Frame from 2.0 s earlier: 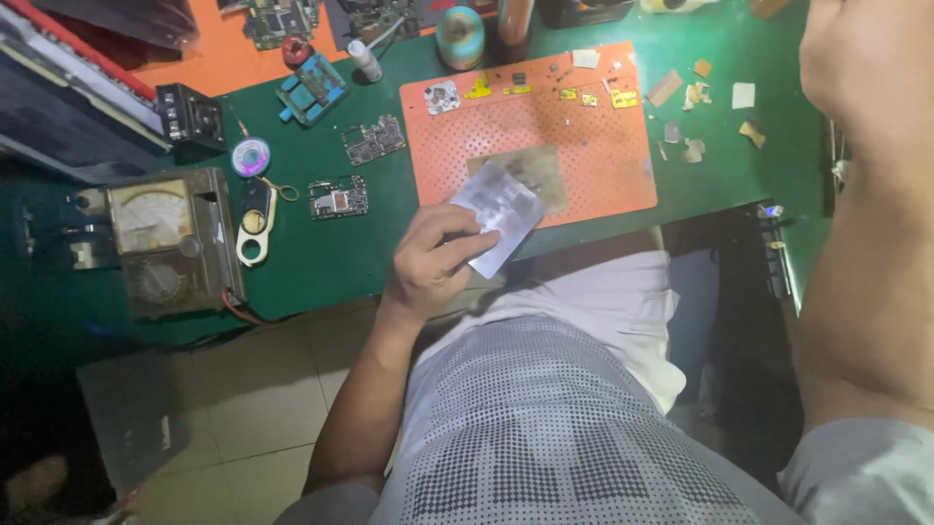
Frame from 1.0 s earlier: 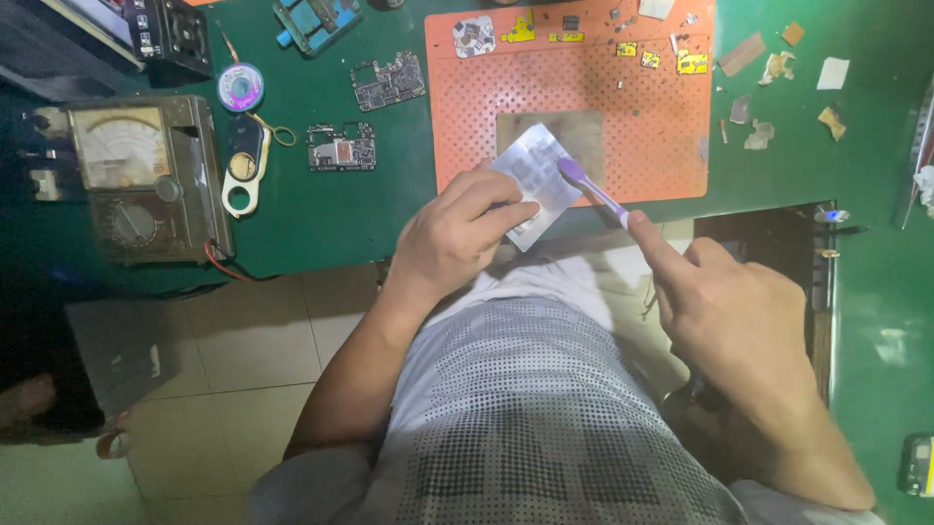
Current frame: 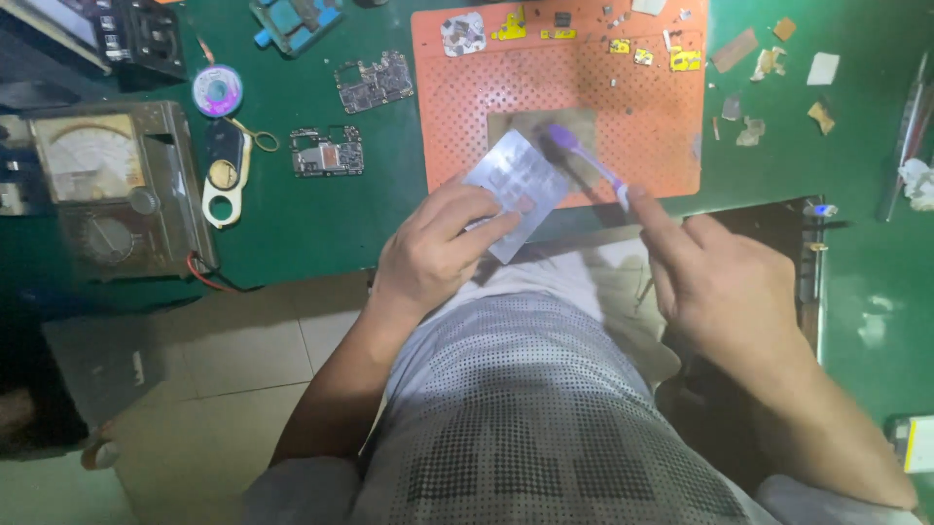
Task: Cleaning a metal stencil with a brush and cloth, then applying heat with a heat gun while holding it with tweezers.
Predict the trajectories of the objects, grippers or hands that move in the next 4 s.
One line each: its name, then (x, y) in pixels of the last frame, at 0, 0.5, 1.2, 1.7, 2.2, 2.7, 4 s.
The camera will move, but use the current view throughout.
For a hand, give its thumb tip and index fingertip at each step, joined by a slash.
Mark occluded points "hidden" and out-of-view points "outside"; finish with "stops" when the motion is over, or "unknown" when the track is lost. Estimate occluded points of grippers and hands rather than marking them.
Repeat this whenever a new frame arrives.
square metal stencil: (511, 194) (504, 185) (495, 173) (495, 173) (495, 173) (533, 210) (510, 185)
purple and white toothbrush: (623, 193) (729, 195) (801, 214) (827, 232) (851, 248) (768, 242) (603, 226)
left hand: (496, 222)/(515, 219) (465, 217)/(508, 203) (512, 319)/(497, 313) (481, 262)/(478, 260) (523, 244)/(523, 249) (583, 161)/(572, 156) (504, 240)/(476, 164)
right hand: (659, 258)/(637, 203) (740, 236)/(750, 195) (794, 262)/(815, 219) (823, 324)/(812, 312) (838, 289)/(865, 254) (766, 282)/(784, 240) (629, 272)/(612, 225)

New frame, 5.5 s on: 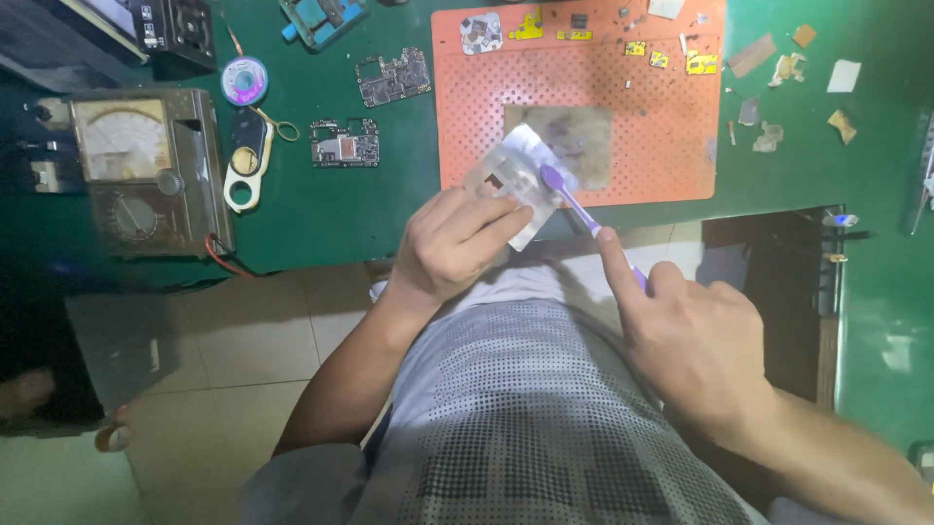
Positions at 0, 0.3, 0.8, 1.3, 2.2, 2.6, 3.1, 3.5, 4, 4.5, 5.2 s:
square metal stencil: (518, 185) (522, 186) (526, 190) (527, 187) (510, 182) (496, 180) (498, 180) (480, 205) (484, 233) (489, 235) (496, 254)
purple and white toothbrush: (600, 233) (590, 218) (595, 235) (696, 175) (899, 133) stops
small crumpled white tissue: hidden hidden hidden outside (718, 182) (687, 192) (643, 207) (600, 221) (537, 282) stops
left hand: (516, 214)/(528, 212) (521, 216)/(530, 216) (525, 217)/(532, 216) (518, 221)/(535, 219) (484, 223)/(510, 219) (497, 228)/(510, 221) (491, 224)/(505, 217) (469, 225)/(491, 222) (479, 235)/(469, 225) (470, 230)/(456, 223) (472, 255)/(460, 240)
right hand: (644, 289)/(609, 230) (631, 285)/(596, 227) (643, 284)/(605, 224) (719, 232)/(733, 175) (748, 182)/(744, 168) (529, 192)/(517, 178) (553, 185)/(541, 181) (610, 194)/(590, 185) (523, 237)/(503, 224) (538, 225)/(525, 225) (527, 244)/(535, 219)

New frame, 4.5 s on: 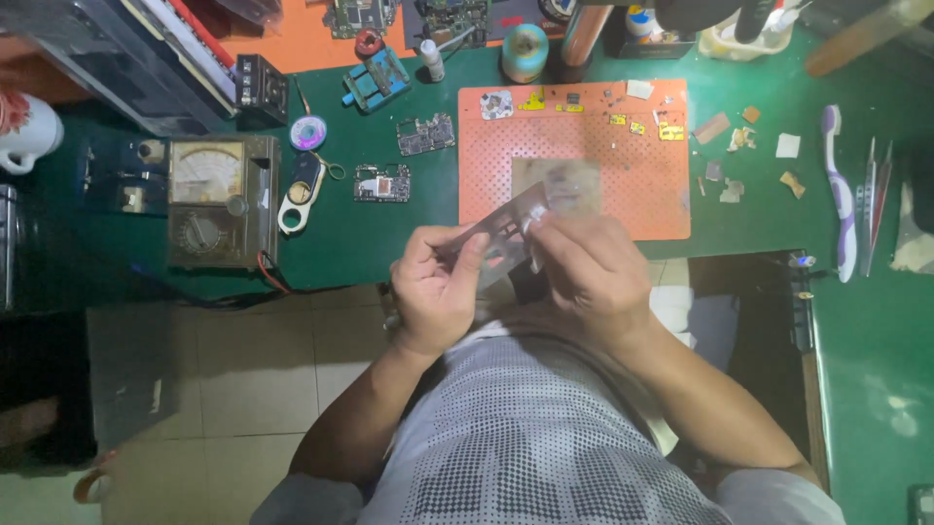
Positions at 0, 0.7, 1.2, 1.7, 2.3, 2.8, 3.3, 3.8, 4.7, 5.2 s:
square metal stencil: (499, 238) (510, 258) (318, 224) (217, 206) (233, 209) stops
small crumpled white tissue: (536, 219) (536, 251) (578, 267) (602, 271) (862, 191) (913, 231) outside hidden hidden hidden
metal tweezers: (876, 206) (876, 206) (876, 206) (876, 206) (876, 206) (876, 206) (822, 226) (754, 251) (431, 259) (412, 186)
left hand: (484, 236)/(473, 231) (484, 260)/(475, 248) (310, 248)/(278, 245) (245, 224)/(205, 204) (540, 227)/(526, 227) (562, 191)/(563, 188) (619, 214)/(645, 208) (766, 246)/(810, 251) (473, 249)/(459, 224) (439, 196)/(441, 179)
right hand: (537, 228)/(527, 229) (529, 257)/(536, 237) (595, 275)/(603, 260) (602, 294)/(604, 278) (840, 251)/(835, 237) (878, 232)/(883, 234) unknown

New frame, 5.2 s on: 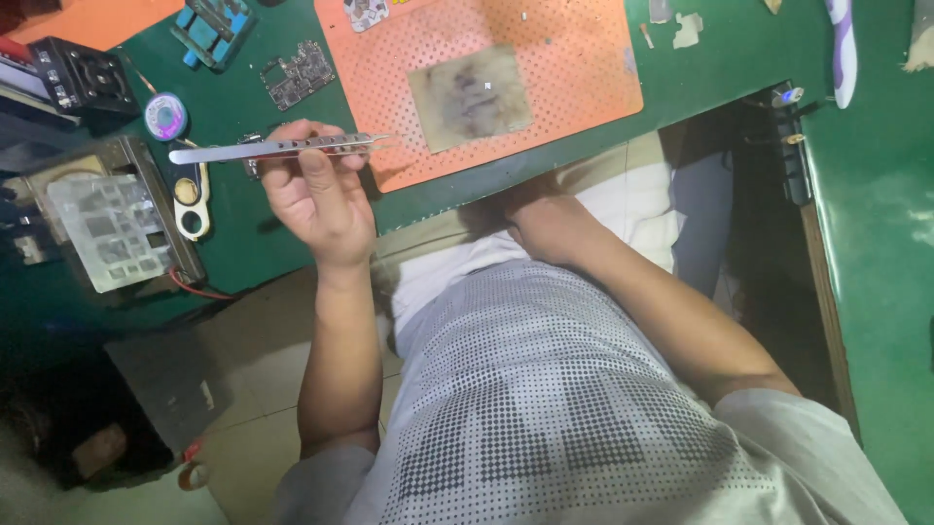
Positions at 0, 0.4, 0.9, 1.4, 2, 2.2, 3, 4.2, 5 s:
purple and white toothbrush: (839, 17) (839, 17) outside (753, 11) (661, 56) (643, 91) (586, 140) (523, 144) (547, 139)
metal tweezers: (280, 147) (348, 142) (407, 155) (408, 165) (409, 149) (408, 146) (408, 149) (400, 168) (403, 172)
tiny chip: (487, 86) (487, 86) hidden hidden hidden hidden (469, 91) hidden (449, 106)
left hand: (308, 152)/(306, 128) (391, 139)/(360, 127) (443, 144)/(410, 133) (443, 144)/(412, 147) (446, 130)/(420, 135) (445, 127)/(415, 132) (441, 128)/(415, 138) (434, 143)/(411, 154) (434, 147)/(410, 155)
right hand: (510, 224)/(519, 227) (775, 41)/(793, 22) outside outside (676, 70)/(660, 61) (654, 99)/(638, 89) (595, 157)/(580, 125) (563, 195)/(537, 141) (568, 178)/(551, 126)

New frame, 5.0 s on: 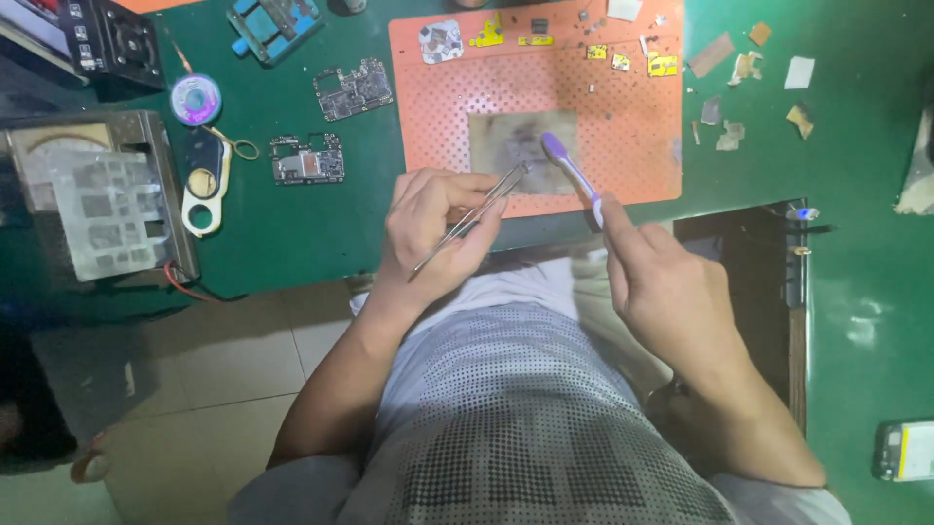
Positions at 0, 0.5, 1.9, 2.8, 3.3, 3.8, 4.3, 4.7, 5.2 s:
purple and white toothbrush: (598, 209) (595, 206) (580, 196) (576, 199) (575, 201) (575, 210) (857, 176) (897, 177) (888, 166)
metal tweezers: (467, 220) (467, 217) (474, 209) (470, 213) (469, 218) (466, 219) (468, 218) (450, 235) (546, 265)
left hand: (501, 201)/(478, 205) (502, 192)/(477, 201) (508, 189)/(485, 195) (510, 191)/(484, 197) (504, 194)/(478, 199) (503, 196)/(479, 200) (504, 203)/(475, 206) (491, 206)/(473, 199) (513, 245)/(510, 237)
right hand: (612, 250)/(606, 198) (605, 240)/(596, 204) (610, 258)/(587, 202) (621, 260)/(588, 196) (620, 255)/(583, 193) (608, 265)/(585, 205) (842, 214)/(877, 165) (888, 202)/(873, 227) (757, 241)/(779, 205)

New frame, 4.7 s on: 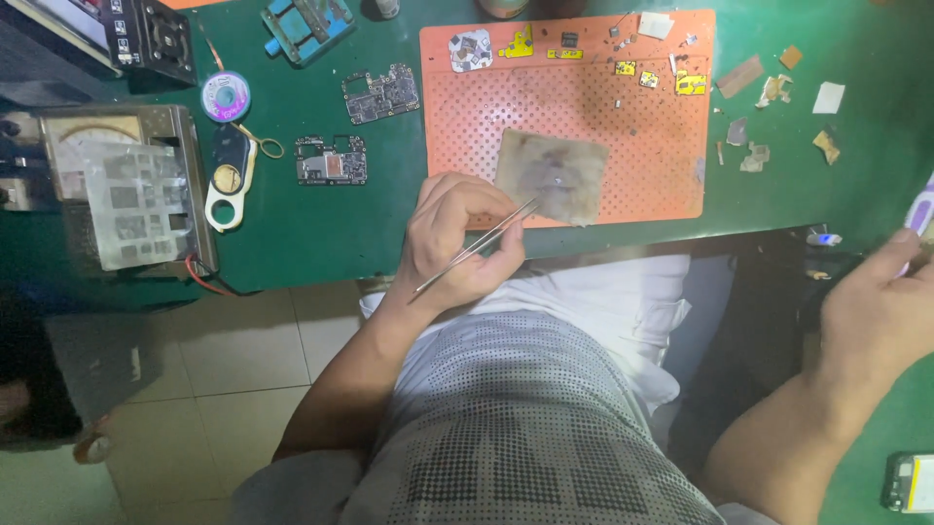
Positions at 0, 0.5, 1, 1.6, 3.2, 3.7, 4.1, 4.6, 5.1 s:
metal tweezers: (474, 248) (570, 284) (676, 319) (715, 310) hidden hidden hidden (761, 296) (651, 223)
stained brown square pad: (552, 176) (552, 176) (552, 176) (563, 182) (568, 197) (573, 184) (556, 187) stops
left hand: (516, 221)/(501, 214) (537, 261)/(536, 255) (565, 253)/(560, 227) (564, 191)/(550, 184) (535, 217)/(530, 148) (541, 210)/(537, 141) (533, 249)/(532, 210) (451, 284)/(447, 256) (439, 248)/(438, 224)
right hand: (913, 236)/(896, 260) (783, 271)/(808, 237) (633, 313)/(639, 286) (684, 300)/(697, 276) unknown

